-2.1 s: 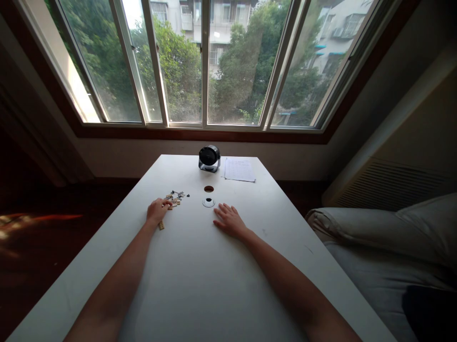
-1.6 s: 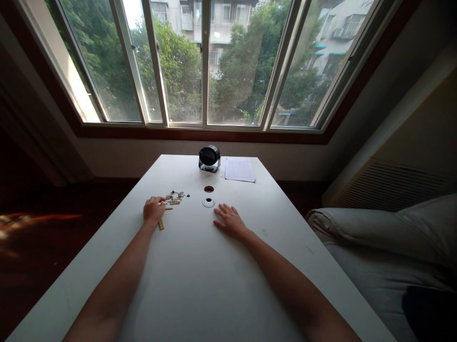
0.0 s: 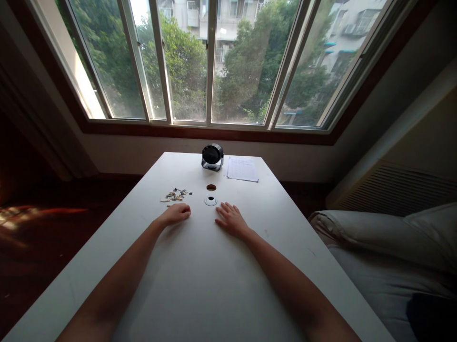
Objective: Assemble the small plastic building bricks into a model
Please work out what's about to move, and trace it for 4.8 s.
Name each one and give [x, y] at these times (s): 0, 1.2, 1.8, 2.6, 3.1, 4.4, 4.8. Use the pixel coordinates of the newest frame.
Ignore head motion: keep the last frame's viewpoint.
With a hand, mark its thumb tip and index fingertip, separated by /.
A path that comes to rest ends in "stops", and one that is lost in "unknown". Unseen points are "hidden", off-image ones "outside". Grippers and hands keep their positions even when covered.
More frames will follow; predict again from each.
tan long brick: hidden [202, 212] [212, 205] stops
left hand: [189, 214]/[188, 217] [201, 212]/[200, 211] [209, 203]/[210, 203] [208, 202]/[209, 204] [208, 204]/[209, 205] [208, 203]/[209, 204] [209, 205]/[209, 202]
right hand: [217, 221]/[217, 209] [218, 215]/[216, 217] [219, 210]/[216, 207] [216, 206]/[215, 207] stops

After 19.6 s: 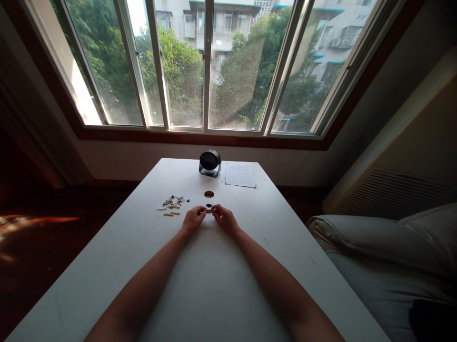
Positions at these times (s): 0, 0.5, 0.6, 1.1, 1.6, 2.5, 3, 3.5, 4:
tan long brick: [209, 212] [210, 212] [210, 212] [210, 211] [217, 206] [222, 203] [220, 201] stops
left hand: [206, 212]/[208, 210] [207, 213]/[209, 212] [207, 212]/[209, 213] [207, 212]/[207, 217] [206, 211]/[206, 217] [208, 215]/[208, 218] [208, 215]/[208, 217] [208, 214]/[208, 217] [197, 209]/[198, 211]
right hand: [215, 214]/[212, 209] [215, 213]/[212, 212] [215, 213]/[212, 210] [215, 212]/[212, 209] [222, 207]/[221, 208] [220, 211]/[220, 205] [217, 208]/[217, 203] [217, 204]/[218, 197] [217, 208]/[216, 203]

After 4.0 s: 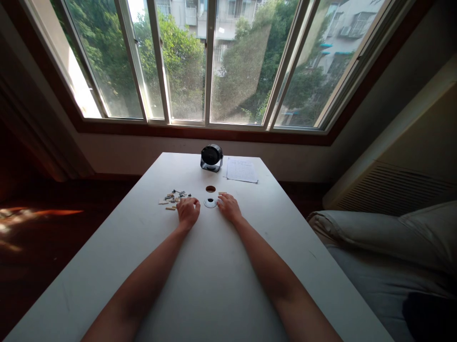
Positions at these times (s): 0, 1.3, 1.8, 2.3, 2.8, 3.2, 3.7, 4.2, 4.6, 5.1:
tan long brick: [170, 209] hidden hidden hidden [199, 205] [200, 205] [200, 205] [202, 204] [198, 202] [202, 202]

